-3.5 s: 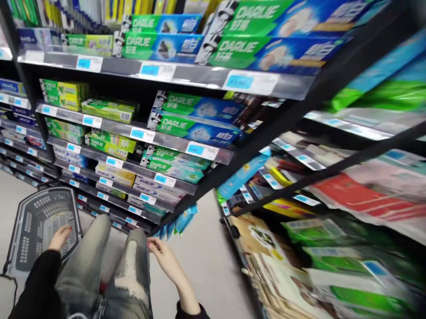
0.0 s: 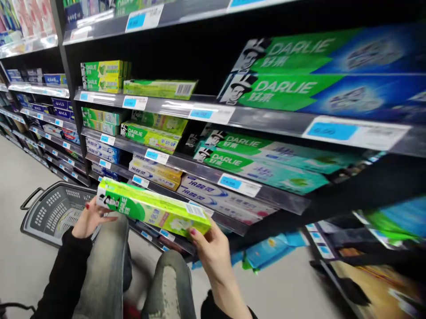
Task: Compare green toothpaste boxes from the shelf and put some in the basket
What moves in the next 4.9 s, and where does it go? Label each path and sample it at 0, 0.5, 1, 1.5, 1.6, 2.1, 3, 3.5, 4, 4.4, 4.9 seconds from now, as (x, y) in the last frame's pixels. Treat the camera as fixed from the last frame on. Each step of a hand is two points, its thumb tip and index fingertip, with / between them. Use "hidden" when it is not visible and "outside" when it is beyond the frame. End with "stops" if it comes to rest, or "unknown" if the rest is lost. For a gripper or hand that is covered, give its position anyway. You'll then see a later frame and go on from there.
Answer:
green Darlie tea toothpaste box: (153, 209) (201, 268) (158, 248) (148, 242) (149, 244) (154, 256) (143, 260) (138, 266) (132, 249) (111, 252) (118, 249)
left hand: (91, 205)/(101, 197) (203, 291)/(196, 255) (175, 271)/(156, 237) (138, 216)/(129, 207) (137, 215)/(131, 207) (128, 212)/(141, 210) unknown

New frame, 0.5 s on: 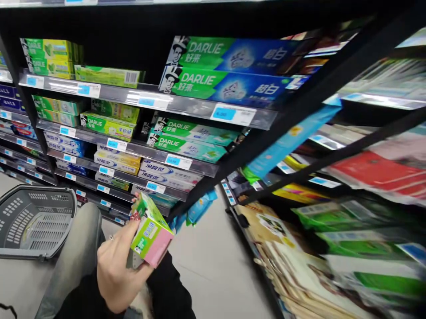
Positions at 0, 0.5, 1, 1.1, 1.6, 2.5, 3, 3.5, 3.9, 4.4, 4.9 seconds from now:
green Darlie tea toothpaste box: (150, 230) (122, 226) (115, 224) (116, 226) (120, 235) (110, 242) (106, 248) (102, 235) (83, 244) (91, 240) (95, 235)
left hand: (152, 248)/(143, 220) (135, 240)/(119, 217) (101, 201)/(95, 195) (100, 201)/(96, 195) (93, 201)/(106, 196) unknown

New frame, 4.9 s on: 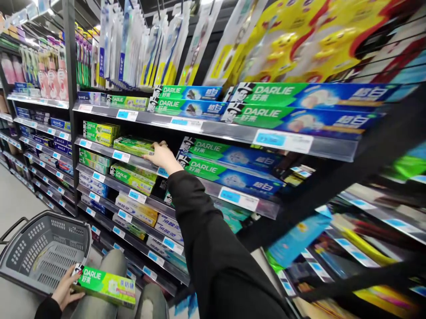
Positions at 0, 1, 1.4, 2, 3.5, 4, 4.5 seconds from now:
green Darlie tea toothpaste box: (105, 284) (113, 248) (118, 220) (121, 237) (125, 233) (129, 238) (114, 270)
green Darlie tea toothpaste box: (132, 179) (132, 179) (133, 181) (147, 191) (142, 235) (150, 251) (132, 251)
left hand: (82, 272)/(78, 266) (87, 240)/(87, 233) (91, 213)/(87, 208) (91, 224)/(86, 213) (123, 226)/(114, 212) (130, 234)/(122, 215) (119, 219)/(119, 223)
right hand: (143, 157)/(152, 147) (152, 191)/(156, 191) (147, 188)/(156, 184) (164, 198)/(170, 199) (162, 258)/(157, 244) (153, 279)/(146, 254) (129, 268)/(130, 256)

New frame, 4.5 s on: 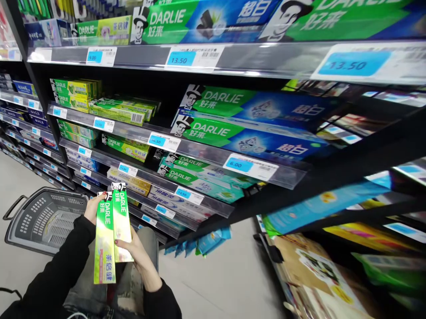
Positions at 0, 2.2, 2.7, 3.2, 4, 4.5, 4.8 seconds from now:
green Darlie tea toothpaste box: (104, 241) hidden (143, 267) (117, 217) (106, 229) (115, 223) (114, 226)
green Darlie tea toothpaste box: (122, 223) (145, 198) (155, 216) (149, 195) (146, 201) (162, 209) (120, 225)
right hand: (117, 241)/(121, 227) (174, 220)/(189, 200) (188, 213)/(166, 191) (181, 205)/(173, 195) (180, 206)/(172, 202) (185, 241)/(188, 227) (132, 258)/(146, 235)

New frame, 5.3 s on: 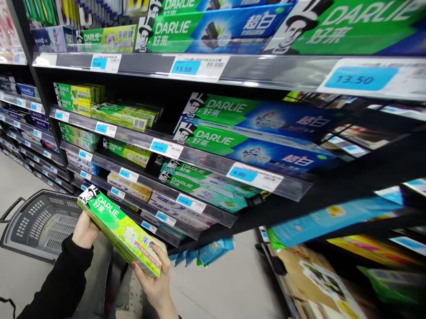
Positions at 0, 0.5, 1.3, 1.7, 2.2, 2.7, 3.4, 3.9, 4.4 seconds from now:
green Darlie tea toothpaste box: (112, 239) (112, 224) (111, 239) (103, 237) (103, 243) (101, 245) (99, 249) (94, 245) (110, 254)
green Darlie tea toothpaste box: (121, 229) (131, 210) (128, 236) (151, 245) (159, 241) (186, 261) (181, 253) (181, 249) (140, 244)
left hand: (95, 199)/(102, 200) (108, 208)/(103, 194) (112, 210)/(117, 208) (103, 201)/(120, 202) (103, 209)/(119, 206) unknown
right hand: (136, 259)/(150, 244) (152, 241)/(166, 223) (127, 234)/(129, 230) (154, 244)/(144, 226) (153, 233)/(161, 227) (180, 245)/(163, 232) (184, 240)/(161, 225) (194, 247)/(163, 224) (139, 234)/(142, 224)

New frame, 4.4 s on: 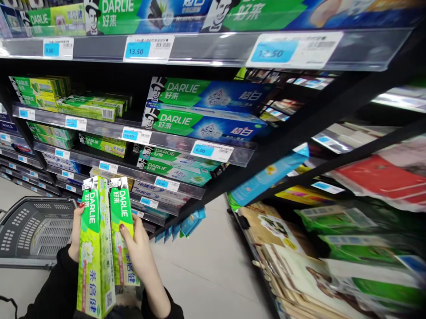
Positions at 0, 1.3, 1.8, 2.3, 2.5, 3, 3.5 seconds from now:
green Darlie tea toothpaste box: (95, 248) (92, 226) (90, 227) (91, 227) (94, 228) (95, 240) (79, 258)
green Darlie tea toothpaste box: (124, 232) (145, 241) (145, 220) (138, 228) (136, 232) (111, 227) (91, 248)
left hand: (89, 205)/(105, 200) (91, 210)/(94, 205) (90, 212)/(97, 209) (92, 211)/(98, 209) (91, 211)/(101, 210) (93, 216)/(102, 210) (82, 235)/(91, 230)
right hand: (122, 223)/(126, 213) (139, 218)/(122, 222) (138, 210)/(129, 205) unknown

